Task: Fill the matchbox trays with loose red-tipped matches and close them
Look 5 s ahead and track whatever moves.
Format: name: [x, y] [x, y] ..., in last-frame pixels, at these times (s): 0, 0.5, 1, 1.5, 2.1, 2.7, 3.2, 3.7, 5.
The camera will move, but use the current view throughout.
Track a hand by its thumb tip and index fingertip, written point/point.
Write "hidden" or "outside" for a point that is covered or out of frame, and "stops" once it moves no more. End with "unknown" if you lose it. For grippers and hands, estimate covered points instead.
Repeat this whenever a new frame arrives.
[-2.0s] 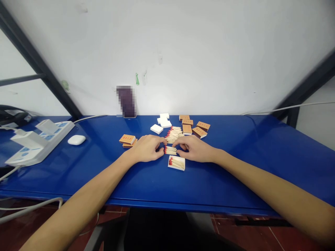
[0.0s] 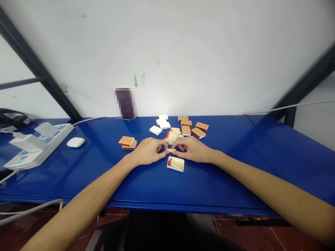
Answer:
small bunch of red-tipped matches: [170, 150] [170, 150] [170, 150] [170, 150] [171, 148] [172, 149] [171, 149] [173, 148] [177, 149]
right hand: [173, 153]/[173, 153] [173, 153]/[174, 153] [173, 153]/[173, 152] [173, 152]/[174, 154] [173, 151]/[174, 153] [173, 151]/[175, 153] [173, 150]/[175, 152] [173, 149]/[176, 151] [178, 152]/[183, 155]

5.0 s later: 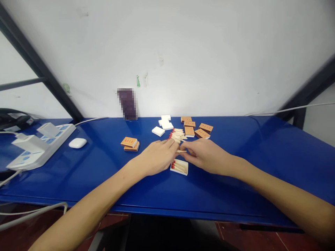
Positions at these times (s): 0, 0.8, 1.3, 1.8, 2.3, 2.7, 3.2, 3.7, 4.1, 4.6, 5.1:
white matchbox tray with matches: [180, 167] [180, 164] [180, 160] [176, 154] [179, 157] [176, 157] [173, 155] [171, 156] [172, 160] hidden hidden
small bunch of red-tipped matches: [180, 151] [180, 161] [180, 160] [176, 154] [179, 156] [176, 156] [173, 155] [171, 156] hidden hidden hidden
orange matchbox sleeve: [203, 134] [203, 134] [203, 134] [203, 134] [201, 133] [201, 133] [187, 155] [184, 156] [180, 160] [178, 161] [177, 162]
left hand: [176, 154]/[174, 151] [176, 163]/[175, 160] [177, 166]/[178, 156] [173, 161]/[176, 152] [174, 162]/[180, 152] [175, 162]/[175, 150] [173, 161]/[168, 154] [169, 163]/[167, 157] [180, 174]/[182, 146] [179, 169]/[183, 146] [152, 133]/[153, 134]
right hand: [181, 154]/[186, 157] [184, 163]/[187, 165] [186, 156]/[185, 160] [194, 142]/[192, 143] [200, 138]/[198, 132] [200, 138]/[195, 124] [192, 161]/[177, 150] [189, 161]/[177, 150] [186, 165]/[175, 156] [182, 166]/[175, 158] [185, 165]/[180, 165]

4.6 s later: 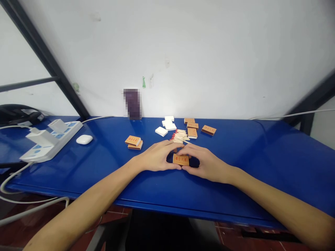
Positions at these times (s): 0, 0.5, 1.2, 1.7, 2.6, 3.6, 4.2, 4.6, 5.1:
orange matchbox sleeve: [181, 160] [180, 161] [129, 152] stops
left hand: [181, 169]/[186, 146] [156, 133]/[157, 133] [134, 127]/[135, 134] [134, 126]/[135, 133] [161, 141]/[168, 138] [166, 149]/[170, 148] [167, 150]/[170, 144] stops
right hand: [184, 166]/[178, 158] [187, 165]/[183, 164] [135, 158]/[134, 156] [192, 140]/[187, 141] [183, 148]/[175, 144] [182, 150]/[176, 149] stops

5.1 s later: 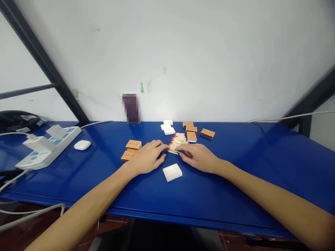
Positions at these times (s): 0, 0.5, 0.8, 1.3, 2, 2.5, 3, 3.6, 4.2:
right hand: [181, 155]/[175, 152] [181, 155]/[176, 152] [181, 154]/[176, 153] [181, 154]/[177, 152] [182, 155]/[176, 155] [183, 156]/[177, 155] [182, 155]/[177, 154] [182, 155]/[182, 156] [181, 155]/[181, 157]

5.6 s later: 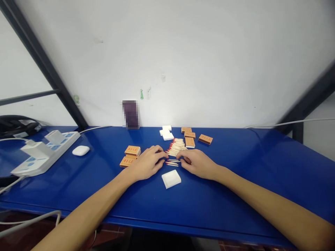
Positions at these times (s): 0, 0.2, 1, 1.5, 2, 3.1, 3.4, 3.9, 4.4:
left hand: [164, 160]/[169, 159] [165, 160]/[169, 160] [167, 160]/[169, 159] [162, 158]/[167, 154] [162, 159]/[166, 155] [171, 167]/[170, 169] [166, 163]/[169, 163] [169, 165]/[168, 165] [169, 165]/[169, 165]

